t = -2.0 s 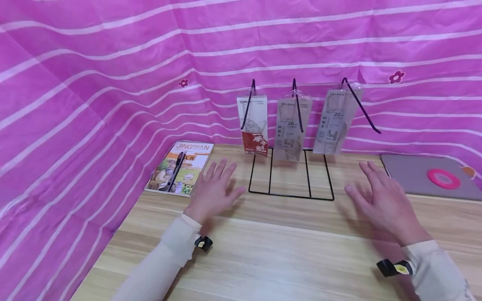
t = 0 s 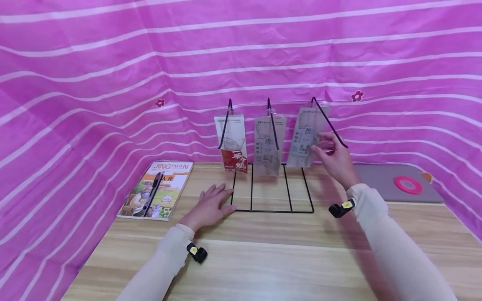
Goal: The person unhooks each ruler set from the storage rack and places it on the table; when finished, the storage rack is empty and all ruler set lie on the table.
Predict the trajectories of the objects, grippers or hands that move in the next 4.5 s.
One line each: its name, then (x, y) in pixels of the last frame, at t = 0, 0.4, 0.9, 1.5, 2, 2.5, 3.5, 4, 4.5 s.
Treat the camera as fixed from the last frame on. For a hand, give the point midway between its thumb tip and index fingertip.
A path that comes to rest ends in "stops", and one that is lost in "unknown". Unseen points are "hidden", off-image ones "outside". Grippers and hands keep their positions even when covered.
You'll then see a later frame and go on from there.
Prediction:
pale grey packaged ruler set: (307, 137) (303, 139) (300, 141) (322, 156) (335, 175) (351, 201) (361, 197) (350, 191) (346, 190)
right hand: (314, 141) (311, 139) (311, 140) (332, 144) (348, 163) (366, 187) (365, 181) (351, 180) (346, 180)

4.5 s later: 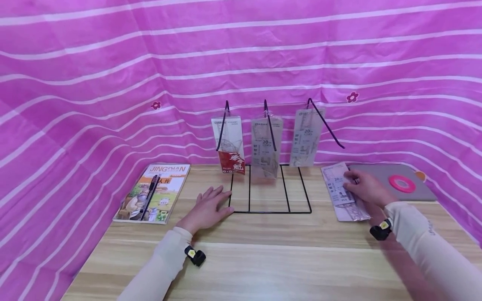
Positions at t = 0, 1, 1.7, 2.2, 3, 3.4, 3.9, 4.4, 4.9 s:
pale grey packaged ruler set: (344, 191) (331, 193) stops
pale grey packaged ruler set: (307, 138) (307, 138) (307, 138) (303, 144) (320, 161) (331, 180) (344, 201) (359, 227) (341, 248)
right hand: (343, 180) (331, 166) (314, 150) (308, 149) (328, 156) (342, 175) (356, 194) (372, 219) (347, 234)

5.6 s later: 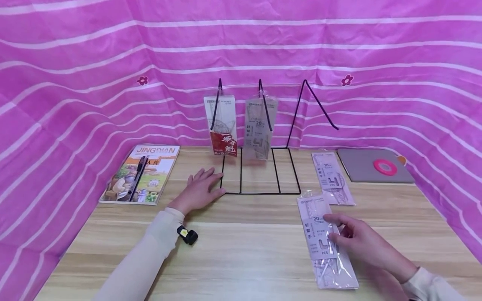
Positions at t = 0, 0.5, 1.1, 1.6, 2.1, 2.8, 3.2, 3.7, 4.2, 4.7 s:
pale grey packaged ruler set: (259, 129) (259, 129) (259, 129) (259, 129) (259, 129) (256, 129) (254, 131) (262, 141) (273, 159) (280, 173)
right hand: (325, 229) (324, 230) (323, 227) (302, 189) (273, 157) (263, 145) (260, 142) (270, 141) (284, 158) (291, 174)

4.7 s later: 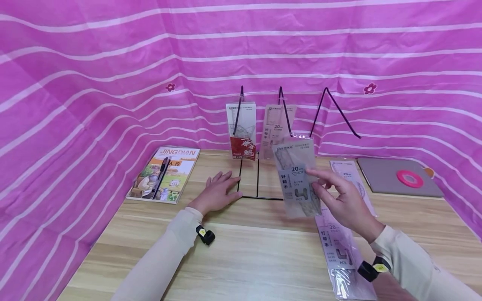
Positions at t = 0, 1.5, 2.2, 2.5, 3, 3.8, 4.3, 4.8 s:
pale grey packaged ruler set: (298, 178) (302, 243) (299, 244) (299, 245) (296, 248) stops
pink packaged ruler set: (276, 129) (276, 129) (276, 129) (276, 129) (276, 129) (276, 129) (276, 134) (283, 141)
right hand: (310, 180) (306, 237) (303, 238) (304, 240) (311, 212) (297, 161) (281, 143) (291, 143)

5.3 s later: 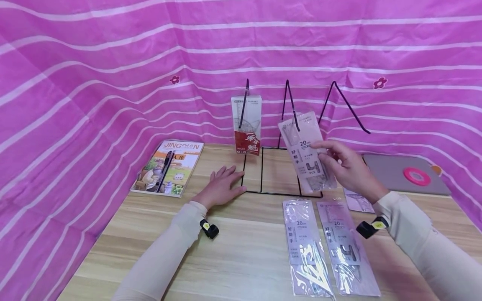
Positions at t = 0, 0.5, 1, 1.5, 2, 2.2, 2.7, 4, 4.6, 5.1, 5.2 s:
pink packaged ruler set: (307, 153) (319, 167) (328, 181) (338, 209) (327, 218) (312, 225) (283, 233) (258, 244) stops
right hand: (314, 150) (327, 164) (340, 178) (347, 199) (329, 205) (314, 210) (283, 219) (279, 212) (318, 188) stops

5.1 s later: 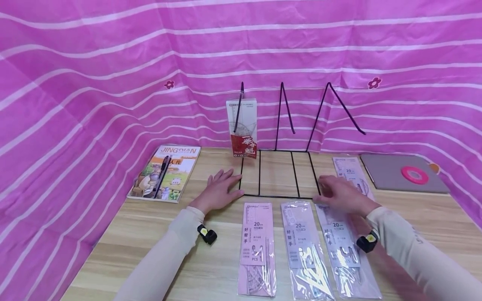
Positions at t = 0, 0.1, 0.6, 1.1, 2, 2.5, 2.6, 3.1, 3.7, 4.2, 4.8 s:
red and white packaged ruler set: (242, 129) (242, 129) (242, 129) (242, 129) (243, 132) (246, 131) (244, 130) (244, 138) (234, 161) (229, 183) (218, 240)

